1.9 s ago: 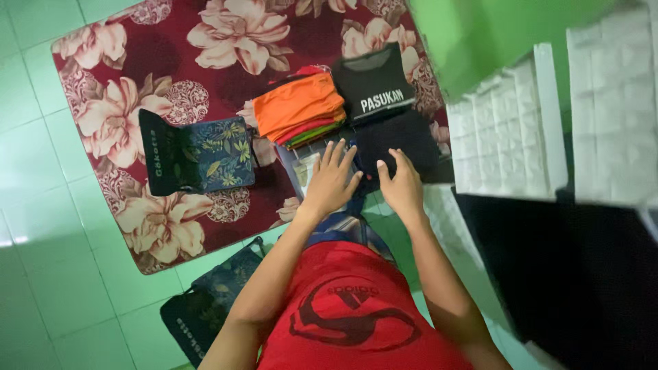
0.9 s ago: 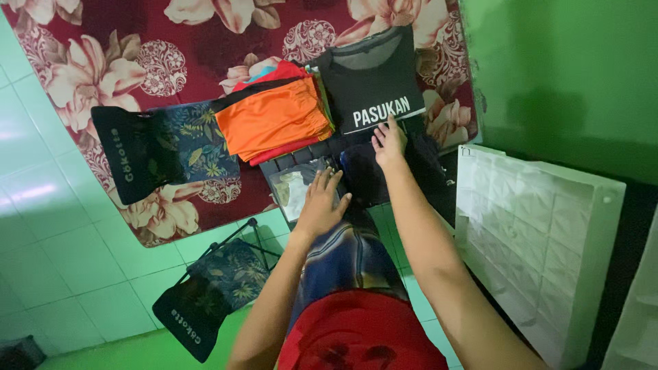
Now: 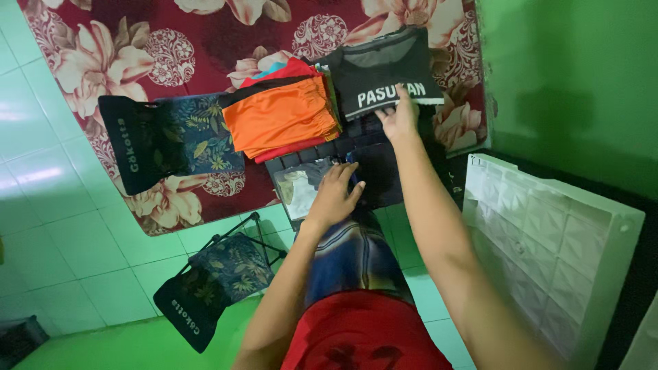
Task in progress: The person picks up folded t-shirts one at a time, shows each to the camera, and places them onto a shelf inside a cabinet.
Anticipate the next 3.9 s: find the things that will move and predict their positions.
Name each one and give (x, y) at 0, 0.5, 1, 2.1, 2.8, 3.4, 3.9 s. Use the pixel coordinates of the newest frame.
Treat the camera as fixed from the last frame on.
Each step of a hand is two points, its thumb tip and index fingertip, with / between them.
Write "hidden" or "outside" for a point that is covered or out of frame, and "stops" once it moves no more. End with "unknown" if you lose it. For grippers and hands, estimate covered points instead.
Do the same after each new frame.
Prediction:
dark grey PASUKAN t-shirt: (383, 72) (382, 48) (305, 143) (277, 342) outside outside outside
left hand: (362, 185)/(355, 163) (352, 153)/(349, 138) (277, 136)/(294, 128) (183, 302)/(222, 273) outside outside outside
right hand: (399, 86)/(396, 84) (399, 50)/(389, 46) (334, 218)/(328, 208) (384, 366)/(337, 330) outside outside outside

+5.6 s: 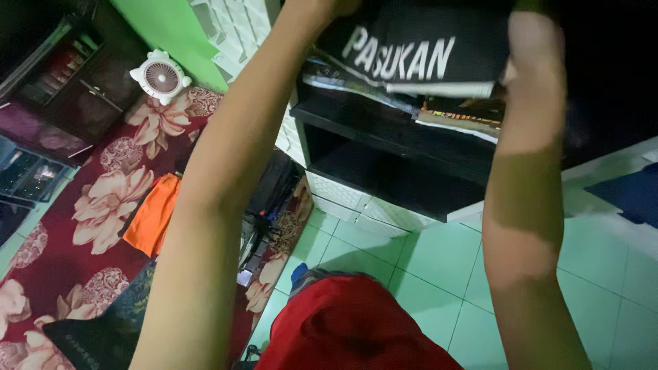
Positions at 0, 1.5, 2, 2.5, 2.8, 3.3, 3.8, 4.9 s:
dark grey PASUKAN t-shirt: (416, 41) (394, 28) (383, 25) (385, 30) (372, 38) stops
right hand: outside/(530, 1) outside outside outside (400, 26)/(401, 16) (375, 93)/(396, 54) (335, 217)/(344, 184) (252, 267)/(258, 245)

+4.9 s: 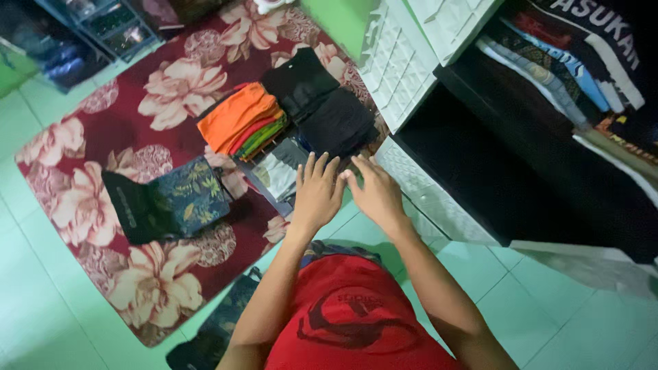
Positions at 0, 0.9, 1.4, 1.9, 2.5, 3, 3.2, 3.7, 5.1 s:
black t-shirt with large grey letters: (300, 82) (300, 82) (300, 82) (300, 82) (283, 76) (258, 38) (217, 23) (185, 117) (74, 282)
left hand: (344, 178)/(336, 159) (271, 141)/(259, 126) (278, 109)/(267, 99) (287, 101)/(280, 100) (284, 107)/(278, 107) (274, 97)/(270, 99) (247, 88)/(256, 91) (173, 137)/(185, 126) (125, 293)/(113, 280)
right hand: (348, 174)/(356, 156) (288, 143)/(295, 129) (279, 100)/(285, 92) (302, 98)/(303, 102) (298, 88)/(303, 103) (270, 41)/(271, 54) (244, 40)/(240, 55) (253, 144)/(250, 148) (89, 302)/(32, 289)

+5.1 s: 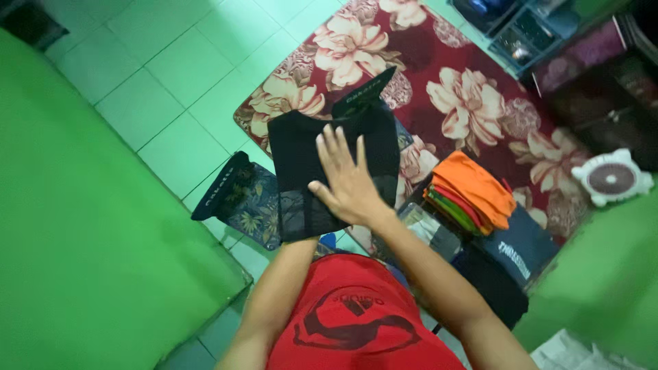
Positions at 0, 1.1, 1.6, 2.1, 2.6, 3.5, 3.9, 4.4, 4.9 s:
black t-shirt with large grey letters: (334, 170) (317, 187) (332, 172) (372, 198) (427, 255) outside outside outside outside
left hand: (313, 170)/(323, 151) (293, 189)/(305, 171) (313, 177)/(332, 169) (361, 195)/(380, 196) (416, 233)/(437, 244) outside outside outside outside
right hand: (315, 182)/(328, 134) (373, 164)/(376, 159) (388, 206)/(382, 199) (447, 235)/(415, 225) (481, 299)/(458, 285) outside outside outside outside

